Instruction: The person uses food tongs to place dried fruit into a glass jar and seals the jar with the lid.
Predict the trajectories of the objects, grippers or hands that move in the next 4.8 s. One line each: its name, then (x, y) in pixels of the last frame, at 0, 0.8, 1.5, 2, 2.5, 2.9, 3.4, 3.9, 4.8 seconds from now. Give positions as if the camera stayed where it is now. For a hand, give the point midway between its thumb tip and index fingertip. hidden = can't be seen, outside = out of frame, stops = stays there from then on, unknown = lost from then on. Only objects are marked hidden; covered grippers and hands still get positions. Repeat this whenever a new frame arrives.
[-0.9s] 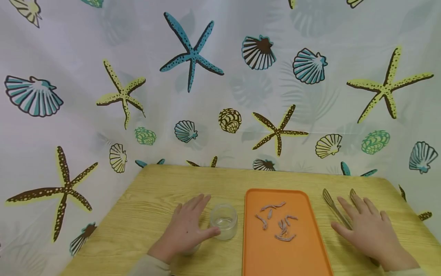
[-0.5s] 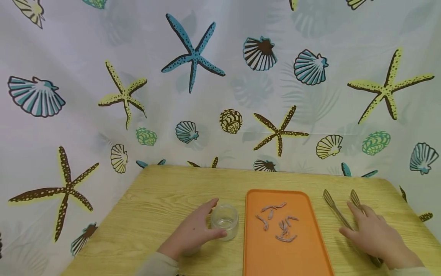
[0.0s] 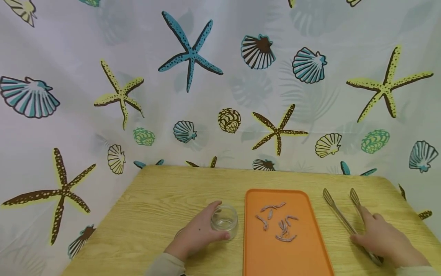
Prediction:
metal food tongs: (353, 221) (350, 209) (326, 198) (300, 202) (287, 218) (288, 226) (290, 226) (288, 224) (277, 212)
dried fruit strip: (263, 222) (263, 222) (263, 222) (263, 222) (263, 222) (263, 222) (259, 221) (257, 222) (245, 202)
right hand: (328, 213) (337, 213) (312, 201) (290, 203) (280, 217) (281, 222) (283, 222) (283, 220) (274, 211)

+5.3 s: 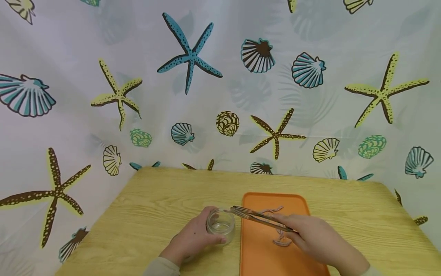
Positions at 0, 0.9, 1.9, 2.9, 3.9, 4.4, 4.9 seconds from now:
metal food tongs: (262, 219) (253, 221) (278, 217) (289, 223) (291, 222) (290, 221) (284, 219)
right hand: (259, 217) (251, 216) (273, 215) (283, 219) (284, 219) (283, 219) (278, 216)

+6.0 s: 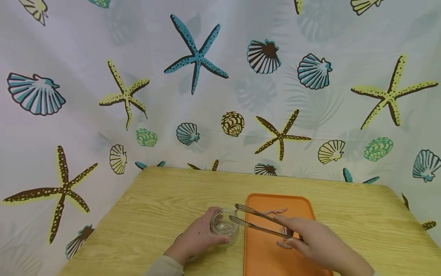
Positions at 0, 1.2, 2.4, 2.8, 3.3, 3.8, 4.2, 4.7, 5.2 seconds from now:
metal food tongs: (260, 222) (269, 220) (289, 219) (293, 219) (295, 220) (293, 220) (288, 216) (280, 215) (269, 216)
dried fruit strip: (269, 212) (269, 212) (269, 212) (269, 212) (269, 212) (264, 212) (258, 206) (248, 205) (237, 205)
right hand: (260, 219) (265, 217) (282, 217) (284, 217) (286, 218) (285, 218) (281, 214) (275, 213) (267, 214)

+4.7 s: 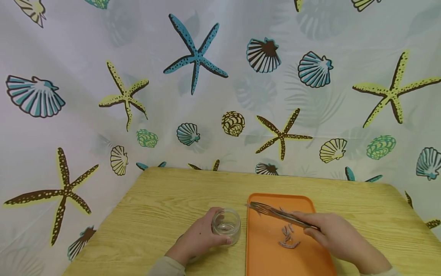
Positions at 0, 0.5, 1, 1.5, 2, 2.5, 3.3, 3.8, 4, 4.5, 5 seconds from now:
metal food tongs: (281, 215) (270, 216) (262, 220) (263, 220) (277, 212) (292, 210) (308, 215) (310, 216) (310, 216) (309, 214) (301, 212)
dried fruit strip: (249, 205) (238, 206) (227, 210) hidden hidden hidden hidden hidden hidden hidden hidden
dried fruit strip: (283, 210) (283, 210) (283, 210) (283, 210) (283, 210) (283, 210) (283, 210) (287, 208) (287, 207) (285, 205) (276, 203)
right hand: (277, 213) (268, 214) (261, 220) (260, 219) (272, 212) (283, 209) (297, 214) (299, 215) (299, 215) (298, 213) (292, 211)

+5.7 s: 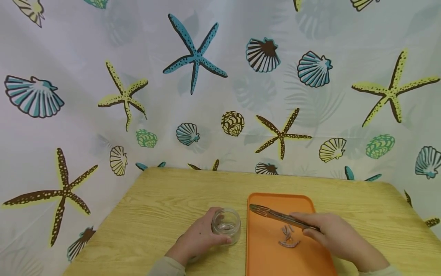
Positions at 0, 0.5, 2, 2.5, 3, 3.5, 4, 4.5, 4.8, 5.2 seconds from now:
metal food tongs: (282, 218) (262, 221) (278, 218) (296, 222) (317, 225) (327, 229) (326, 227) (323, 224) (319, 221) (312, 218)
dried fruit strip: (256, 209) (235, 215) hidden hidden hidden hidden hidden hidden hidden hidden
curved dried fruit strip: (294, 222) (294, 222) (294, 222) (294, 222) (294, 222) (294, 222) (291, 219) (286, 217) (283, 213) (274, 209)
right hand: (276, 214) (259, 217) (272, 215) (287, 220) (306, 224) (315, 227) (315, 225) (312, 224) (310, 221) (301, 217)

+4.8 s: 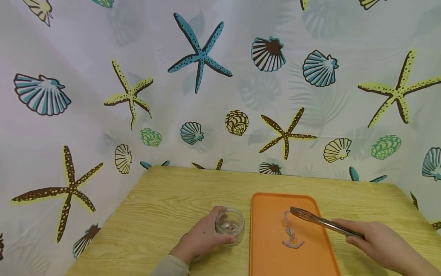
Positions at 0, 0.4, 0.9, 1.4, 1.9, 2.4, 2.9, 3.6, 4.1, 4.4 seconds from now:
metal food tongs: (324, 222) (316, 219) (291, 214) (272, 214) (272, 215) (288, 220) (304, 223) (322, 234) (325, 236) (320, 235)
curved dried fruit strip: (287, 213) (278, 209) (253, 206) (234, 212) hidden hidden hidden hidden hidden hidden
right hand: (314, 222) (306, 217) (285, 212) (267, 212) (266, 213) (280, 216) (295, 220) (312, 229) stops

